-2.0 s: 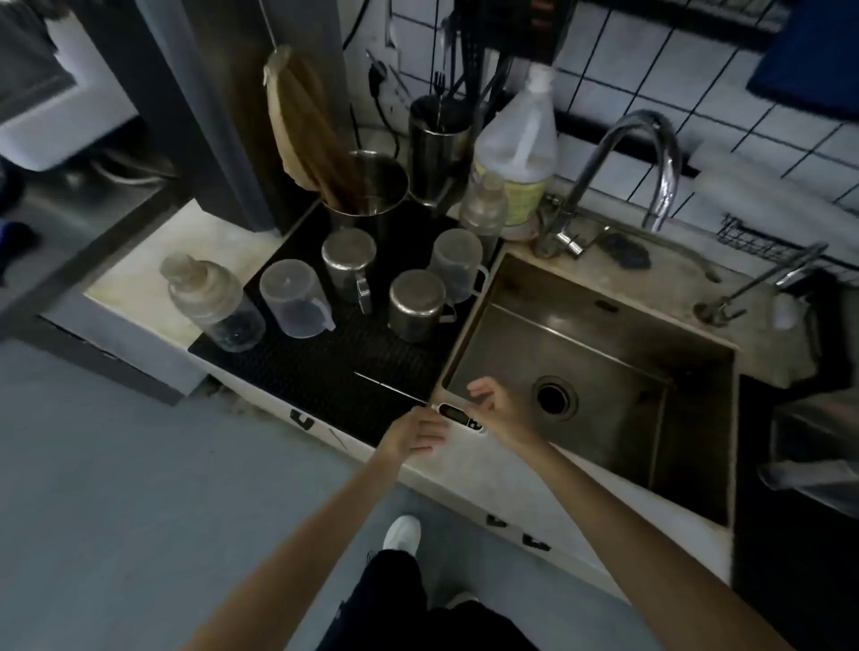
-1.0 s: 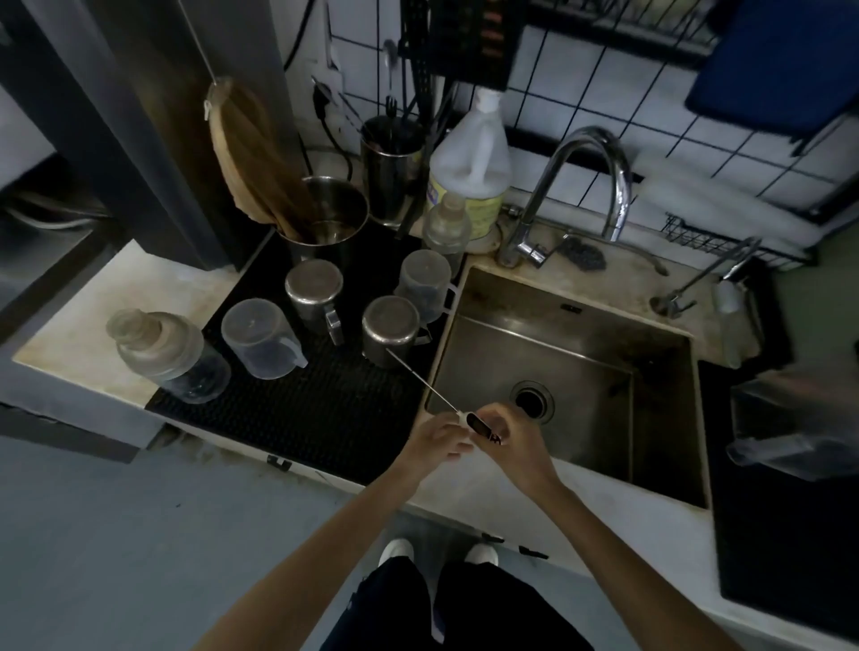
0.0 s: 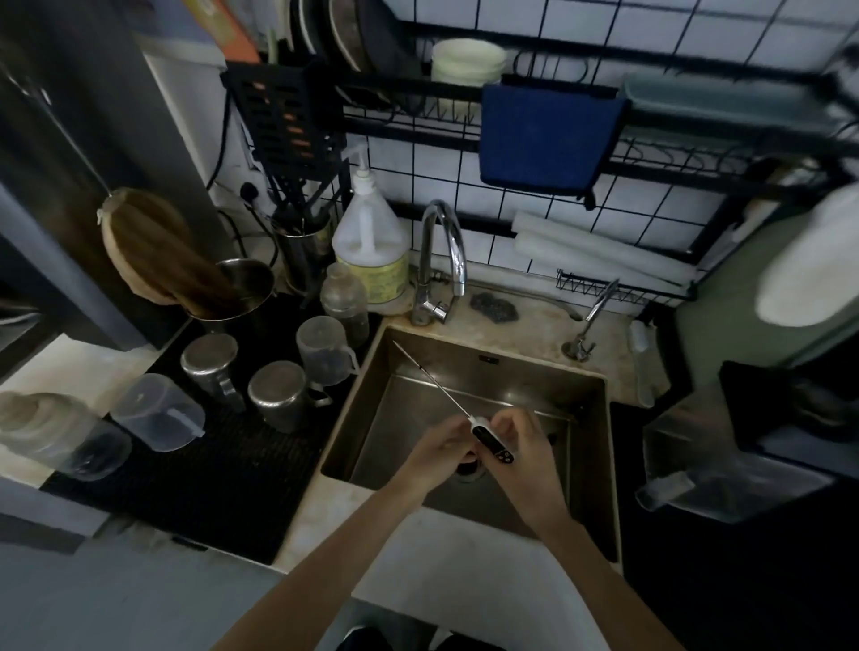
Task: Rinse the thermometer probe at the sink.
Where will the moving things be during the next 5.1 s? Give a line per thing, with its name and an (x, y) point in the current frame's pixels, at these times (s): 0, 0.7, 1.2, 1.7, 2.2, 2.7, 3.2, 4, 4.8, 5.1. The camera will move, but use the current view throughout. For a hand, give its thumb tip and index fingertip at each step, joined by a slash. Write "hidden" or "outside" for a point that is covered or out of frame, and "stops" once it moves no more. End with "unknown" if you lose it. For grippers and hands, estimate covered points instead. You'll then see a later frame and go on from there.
white digital probe thermometer: (485, 434) (502, 391) (458, 364) (447, 348) (472, 313) (476, 313) (465, 319) (467, 329) (473, 343) (474, 343)
left hand: (481, 434)/(489, 430) (509, 405)/(522, 393) (455, 366)/(463, 371) (448, 353)/(460, 365) (451, 306)/(453, 305) (454, 307)/(466, 292) (446, 303)/(462, 288) (448, 310)/(467, 287) (451, 311)/(463, 298) (448, 310)/(461, 301)
right hand: (475, 438)/(491, 431) (495, 395)/(511, 401) (458, 374)/(461, 361) (441, 363)/(453, 342) (478, 332)/(487, 321) (479, 334)/(493, 320) (469, 338)/(483, 327) (472, 351)/(482, 335) (475, 366)/(487, 351) (474, 363)/(488, 353)

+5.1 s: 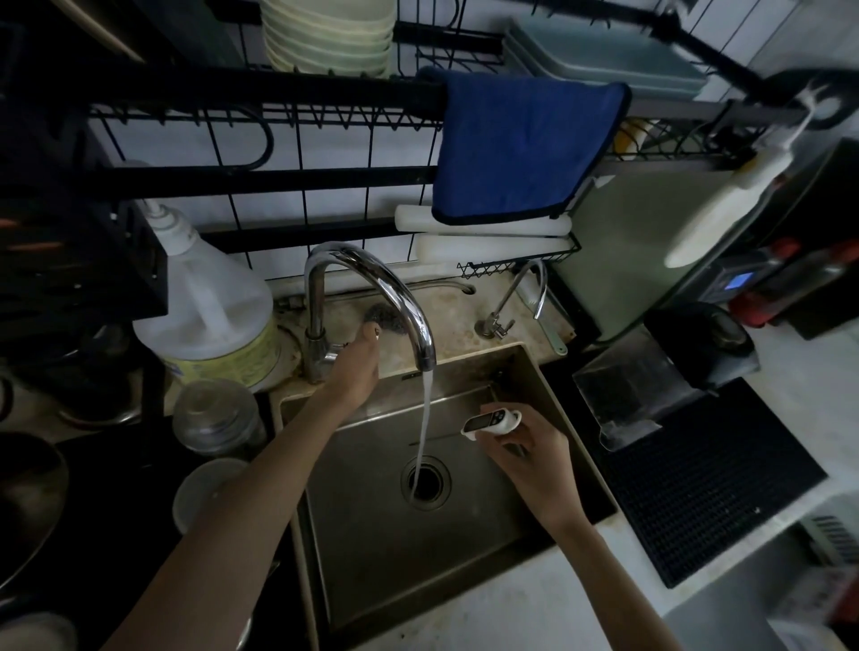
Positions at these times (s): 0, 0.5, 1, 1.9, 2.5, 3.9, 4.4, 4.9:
white digital probe thermometer: (482, 424) (480, 422) (488, 408) (474, 364) (468, 356) (529, 329) (530, 331) (511, 338)
left hand: (365, 356)/(375, 338) (374, 398)/(365, 359) (400, 437)/(412, 421) (402, 426)/(417, 419) (404, 416)/(430, 409) (406, 417)/(404, 421) (405, 413)/(404, 416) (401, 420)/(406, 422)
right hand: (480, 439)/(486, 417) (476, 438)/(481, 413) (487, 423)/(491, 397) (475, 366)/(474, 349) (468, 354)/(466, 335) (549, 320)/(538, 321) (550, 325)/(541, 327) (531, 335)/(518, 333)

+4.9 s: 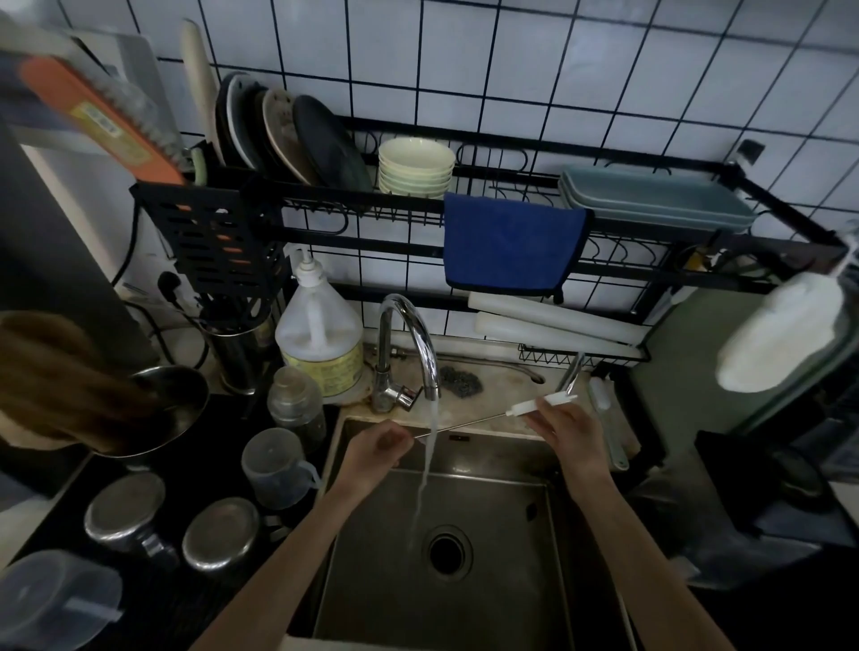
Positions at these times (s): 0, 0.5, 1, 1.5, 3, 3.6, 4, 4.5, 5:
white digital probe thermometer: (526, 407) (505, 422) (481, 434) (470, 433) (470, 393) (469, 383) (467, 373) stops
left hand: (411, 444)/(412, 444) (390, 437)/(389, 438) (361, 437)/(363, 440) (348, 440)/(349, 445) (378, 461)/(378, 459) (377, 466)/(376, 462) (376, 469)/(376, 466) (376, 474)/(375, 470) (373, 477)/(373, 473)
right hand: (543, 407)/(537, 406) (517, 418)/(528, 413) (488, 422)/(497, 426) (476, 420)/(485, 426) (473, 392)/(486, 375) (468, 386)/(475, 360) (468, 376)/(473, 342) (468, 382)/(476, 349) (473, 380)/(481, 349)

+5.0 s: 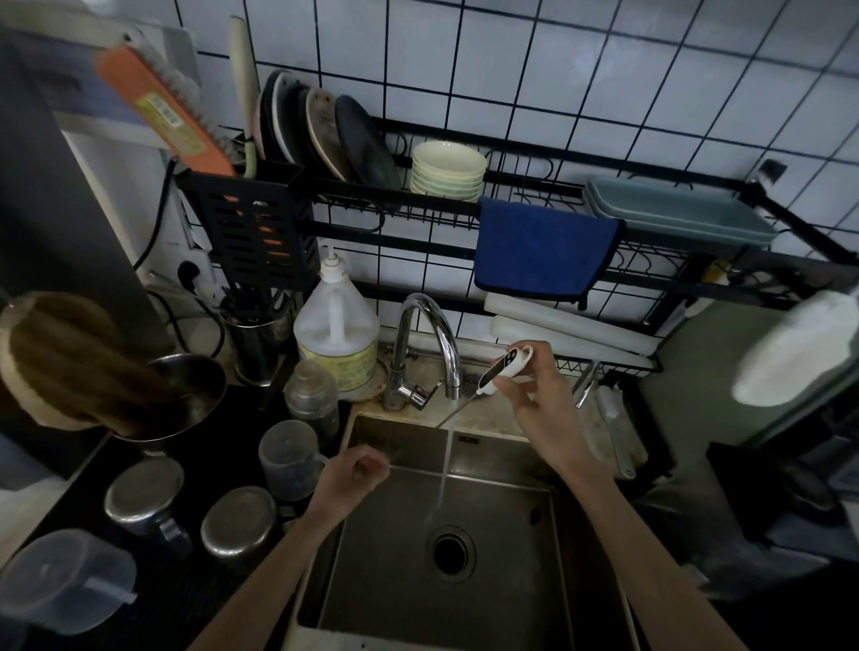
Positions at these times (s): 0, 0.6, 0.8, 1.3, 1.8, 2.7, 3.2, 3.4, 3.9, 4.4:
white digital probe thermometer: (495, 376) (499, 379) (503, 379) (489, 403) (482, 404) (502, 385) (522, 376) (536, 369) (550, 366) (542, 369)
left hand: (389, 473)/(389, 468) (389, 472)/(390, 468) (391, 471)/(390, 466) (393, 461)/(397, 458) (393, 465)/(398, 465) (405, 442)/(411, 442) (417, 414)/(419, 410) (422, 409)/(424, 401) (439, 391)/(434, 376) (441, 382)/(442, 368)
right hand: (497, 380)/(507, 351) (499, 381)/(510, 352) (504, 380)/(516, 356) (492, 400)/(506, 383) (485, 399)/(500, 386) (502, 380)/(519, 366) (522, 374)/(541, 356) (535, 367)/(555, 354) (537, 369)/(560, 353) (524, 372)/(552, 362)

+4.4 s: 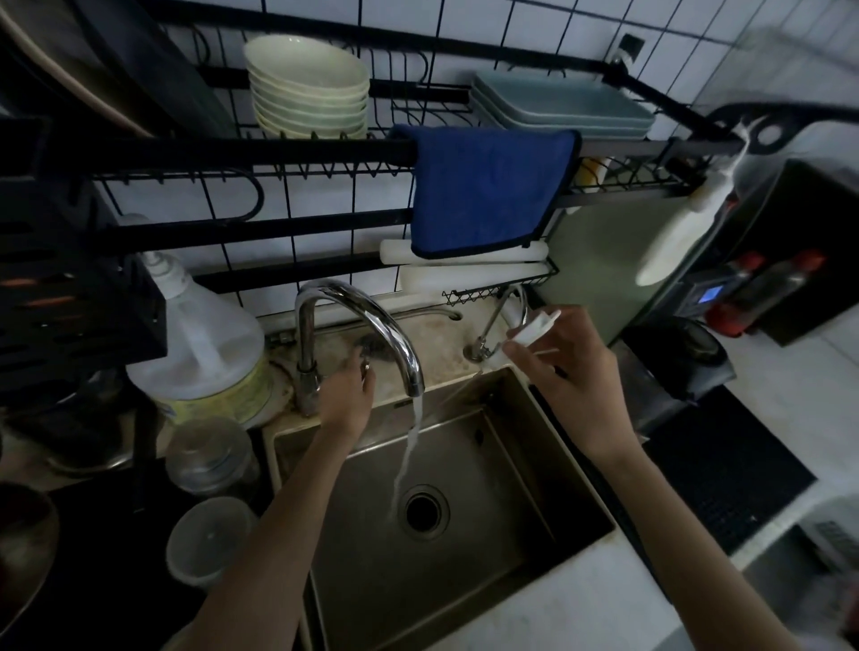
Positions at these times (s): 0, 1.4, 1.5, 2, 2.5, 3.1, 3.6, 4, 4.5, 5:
white digital probe thermometer: (526, 336) (546, 458) (542, 467) (526, 415) (548, 381) (564, 419) (560, 388) (551, 386) (570, 387) (558, 384)
left hand: (368, 366)/(360, 349) (360, 452)/(359, 429) (363, 456)/(368, 437) (518, 453)/(511, 412) (551, 406)/(546, 377) (495, 430)/(500, 413) (492, 429)/(499, 414) (500, 429)/(504, 414) (509, 433)/(507, 414) (559, 411)/(541, 385)
right hand: (508, 346)/(532, 323) (543, 457)/(559, 433) (540, 467)/(557, 443) (522, 415)/(537, 388) (547, 382)/(560, 378) (566, 407)/(567, 411) (563, 379)/(564, 389) (558, 384)/(554, 391) (568, 382)/(575, 384) (563, 387)/(574, 378)

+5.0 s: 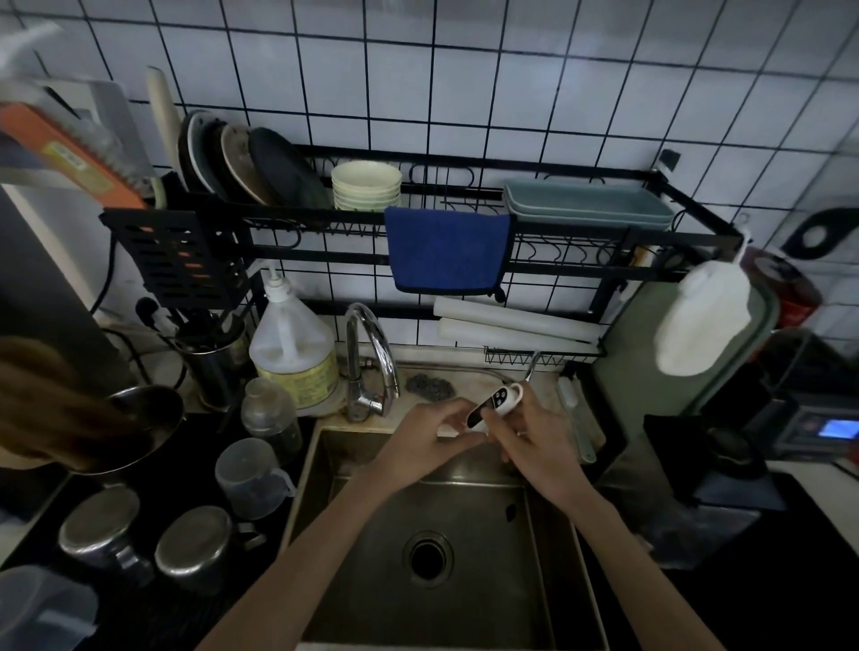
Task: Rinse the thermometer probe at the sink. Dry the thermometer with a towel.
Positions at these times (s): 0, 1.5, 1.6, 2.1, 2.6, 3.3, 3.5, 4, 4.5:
white digital probe thermometer: (487, 411) (472, 406) (463, 400) (403, 360) (282, 290) (252, 277) (275, 287) (353, 329) (415, 354)
blue towel: (447, 251) (447, 251) (447, 251) (447, 251) (452, 252) (472, 265) (480, 275) (515, 354) (452, 436)
left hand: (486, 436)/(484, 414) (470, 422)/(474, 406) (468, 419)/(471, 410) (408, 370)/(412, 368) (288, 296)/(303, 289) (254, 273)/(279, 280) (279, 283)/(304, 292) (359, 329)/(379, 330) (426, 373)/(434, 385)
right hand: (484, 410)/(493, 404) (471, 406)/(466, 387) (460, 403)/(454, 385) (481, 304)/(497, 272) (481, 246)/(493, 247) (509, 252)/(493, 233) (517, 270)/(503, 254) (531, 331)/(524, 314) (472, 433)/(454, 391)

